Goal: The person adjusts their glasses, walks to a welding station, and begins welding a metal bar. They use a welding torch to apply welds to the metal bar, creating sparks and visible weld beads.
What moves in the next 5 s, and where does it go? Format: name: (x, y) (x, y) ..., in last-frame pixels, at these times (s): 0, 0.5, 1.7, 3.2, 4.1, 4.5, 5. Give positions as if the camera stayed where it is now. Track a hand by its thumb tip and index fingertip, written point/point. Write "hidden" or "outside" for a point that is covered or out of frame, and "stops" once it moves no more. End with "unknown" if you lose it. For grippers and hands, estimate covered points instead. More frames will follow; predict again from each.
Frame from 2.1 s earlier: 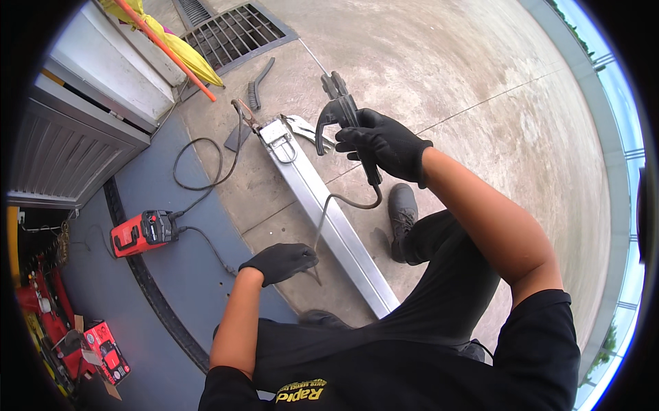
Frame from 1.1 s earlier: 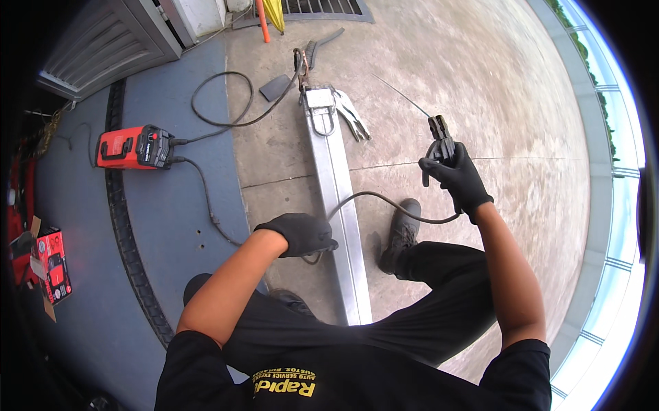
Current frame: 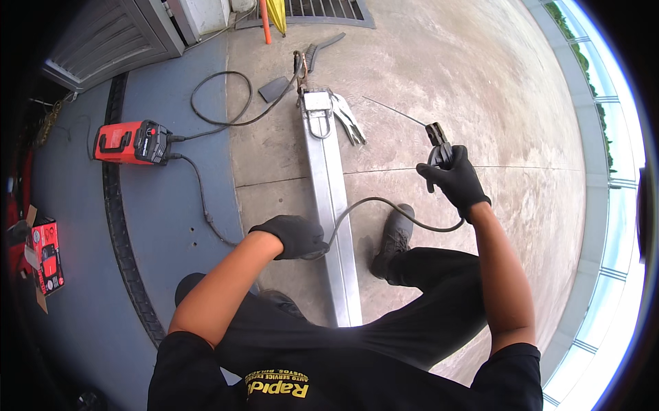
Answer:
black welding electrode holder: (443, 154) (474, 160) (421, 115) (476, 157) (441, 81) (448, 46) (425, 25)
thin welding rod: (395, 110) (420, 95) (367, 90) (426, 113) (393, 76) (399, 24) (380, 4)
black welding cable: (329, 242) (329, 232) (328, 246) (345, 232) (372, 194) (364, 161) (352, 154)
left hand: (325, 248)/(311, 245) (328, 248)/(315, 245) (323, 256)/(309, 248) (418, 293)/(416, 295) (502, 240)/(503, 250) (505, 136)/(500, 140) (486, 133)/(466, 134)
right hand: (419, 167)/(442, 161) (475, 139)/(466, 150) (406, 124)/(421, 124) (468, 147)/(465, 150) (443, 85)/(439, 87) (445, 48)/(434, 43) (422, 24)/(410, 22)

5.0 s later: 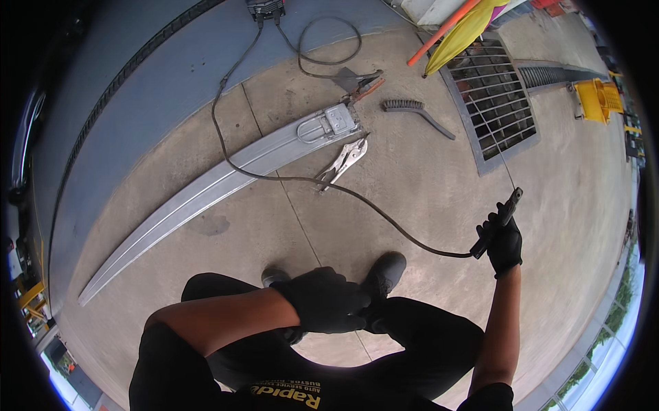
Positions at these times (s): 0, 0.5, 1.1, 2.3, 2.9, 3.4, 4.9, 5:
black welding electrode holder: (499, 220) (500, 223) (505, 228) (494, 215) (491, 220) (486, 225) (477, 223) (480, 224)
thin welding rod: (501, 156) (494, 154) (509, 161) (475, 150) (464, 153) (455, 156) (436, 156) (448, 161)
black welding cable: (304, 179) (277, 178) (298, 177) (297, 181) (294, 181) stops
left hand: (359, 325)/(357, 302) (350, 230)/(331, 225) (334, 273)/(324, 260) (331, 278)/(328, 259) (330, 280)/(329, 260) stops
right hand: (499, 216)/(496, 202) (517, 203)/(501, 206) (515, 208)/(507, 205) (485, 201)/(489, 201) (481, 206)/(488, 206) (475, 213)/(481, 210) (460, 221)/(472, 212) (464, 217)/(477, 214)

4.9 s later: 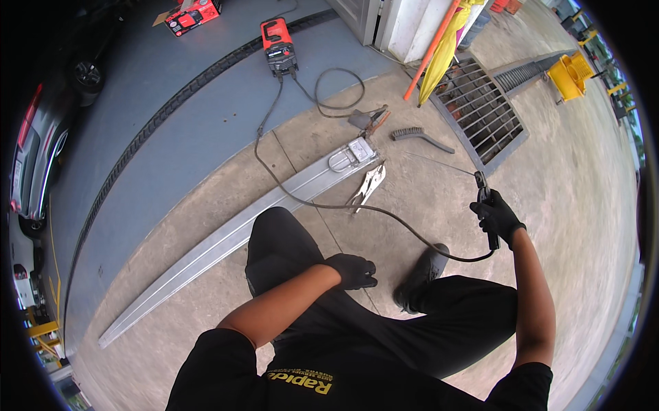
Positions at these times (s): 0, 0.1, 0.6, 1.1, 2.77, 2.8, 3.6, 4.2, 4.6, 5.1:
black welding electrode holder: (486, 206) (489, 206) (477, 200) (465, 189) (496, 199) (493, 199) (466, 204) (493, 230) (483, 242) (485, 241)
thin welding rod: (441, 162) (451, 164) (430, 163) (415, 159) (417, 165) stops
black welding cable: (329, 207) (330, 207) (329, 206) (332, 203) (342, 200) (344, 200) (349, 202) (331, 206) (378, 212) (382, 209)
left hand: (373, 286)/(369, 273) (374, 286)/(369, 273) (375, 287)/(370, 274) (387, 285)/(382, 273) (374, 309)/(368, 298) (374, 308)/(367, 297) (379, 299)/(370, 292) (382, 221)/(374, 230) (367, 195)/(348, 189) (355, 191)/(349, 180)
right hand: (472, 206)/(480, 199) (474, 203)/(485, 200) (465, 211)/(475, 193) (453, 208)/(464, 183) (481, 202)/(493, 190) (477, 205)/(490, 190) (455, 225)/(475, 195) (497, 208)/(487, 211) (485, 222)/(480, 230) (485, 224)/(479, 232)

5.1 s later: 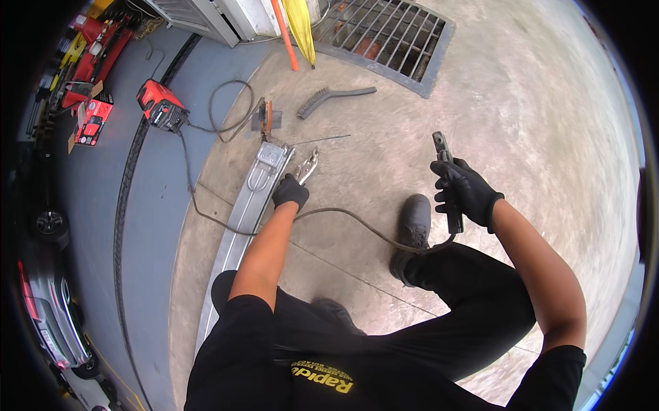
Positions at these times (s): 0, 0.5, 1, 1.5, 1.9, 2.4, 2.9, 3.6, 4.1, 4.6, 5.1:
black welding electrode holder: (448, 181) (439, 176) (451, 175) (455, 178) (455, 186) (450, 179) (451, 181) (387, 155) (321, 190) (324, 202) (324, 204)
thin welding rod: (320, 140) (330, 169) (330, 160) (330, 160) (330, 163) (339, 141) (345, 144) (197, 135) (127, 230) (123, 230) (123, 208)
silver locking pliers: (304, 171) (324, 190) (306, 201) (305, 201) (294, 205) stops
black welding cable: (304, 214) (320, 210) (307, 214) (320, 219) (335, 209) (348, 205) (342, 208) (262, 205) (241, 235) (248, 235) (251, 228)
left hand: (300, 189)/(289, 181) (314, 217)/(305, 210) (300, 215)/(291, 206) (292, 214)/(287, 205) (337, 171)/(328, 171) (334, 168)/(329, 171) (337, 165)/(331, 165) (225, 126)/(235, 111) (181, 189)/(180, 163) (182, 194)/(177, 171) (181, 182)/(185, 161)
right hand: (434, 164)/(438, 170) (419, 175)/(430, 164) (433, 166)/(443, 165) (443, 169)/(438, 170) (444, 180)/(447, 173) (439, 174)/(441, 166) (438, 176)/(441, 167) (403, 180)/(370, 131) (379, 215)/(306, 171) (376, 220)/(311, 182) (355, 223)/(316, 181)

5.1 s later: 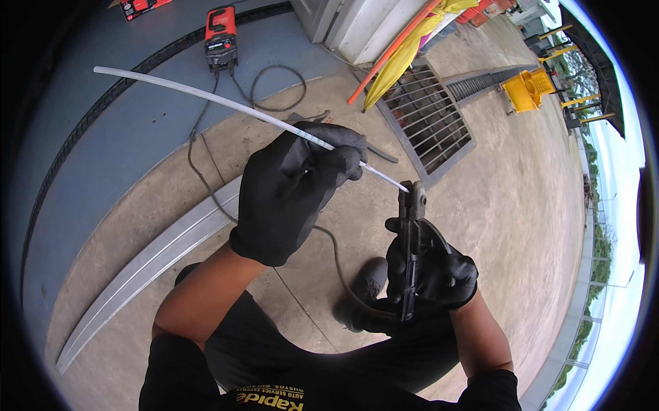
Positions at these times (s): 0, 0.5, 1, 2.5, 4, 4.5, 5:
black welding electrode holder: (411, 244) (404, 236) (393, 243) (397, 245) (387, 244) (406, 247) (430, 265)
thin welding rod: (263, 116) (284, 121) (293, 138) (357, 191) (356, 197) (389, 197) (403, 196)
black welding cable: (319, 228) (303, 220) (296, 223) (336, 244) (341, 257) (287, 227) (294, 234)
left hand: (347, 157)/(355, 141) (315, 135)/(329, 133) (308, 147)/(323, 146) (326, 252)/(315, 251) (329, 265)/(321, 262) (332, 286)/(319, 282) (274, 223)/(268, 210)
right hand: (458, 267)/(390, 221) (432, 268)/(390, 214) (391, 255)/(374, 233) (393, 253)/(397, 254) (380, 255)/(387, 255) (398, 251)/(399, 252) (423, 264)/(419, 260)

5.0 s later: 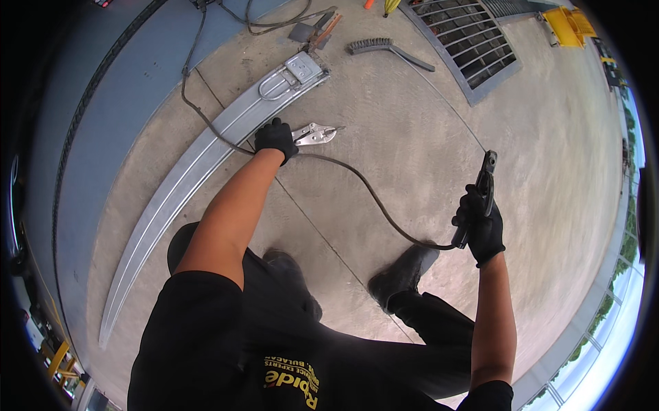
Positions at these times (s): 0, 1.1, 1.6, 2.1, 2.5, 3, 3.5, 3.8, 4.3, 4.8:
black welding electrode holder: (480, 197) (505, 201) (496, 188) (486, 173) (487, 173) (491, 176) (488, 176) (486, 179) (443, 190) (433, 199)
thin welding rod: (445, 101) (463, 107) (460, 104) (433, 90) (435, 93) (441, 97) (440, 100) (431, 103) (399, 116) (394, 119)
silver locking pliers: (305, 136) (198, 69) (258, 126) (258, 153) (258, 110) hidden hidden hidden hidden hidden
black welding cable: (309, 155) (302, 150) (299, 152) (315, 156) (319, 150) (324, 151) (325, 152) (329, 155) (321, 156) (321, 154)
left hand: (292, 146)/(283, 133) (204, 81)/(211, 74) (219, 166)/(238, 131) (230, 193)/(233, 160) (222, 131)/(232, 98) (277, 63)/(274, 42) (299, 47)/(289, 37) (294, 53)/(285, 41) (291, 46)/(285, 32) (289, 43)/(283, 28)
right hand: (472, 194)/(466, 189) (499, 200)/(493, 194) (492, 187)/(485, 180) (484, 171)/(474, 166) (485, 169)/(475, 166) (490, 172)/(480, 168) (488, 173)/(476, 168) (487, 177)/(473, 171) (438, 187)/(433, 184) (427, 199)/(422, 196)

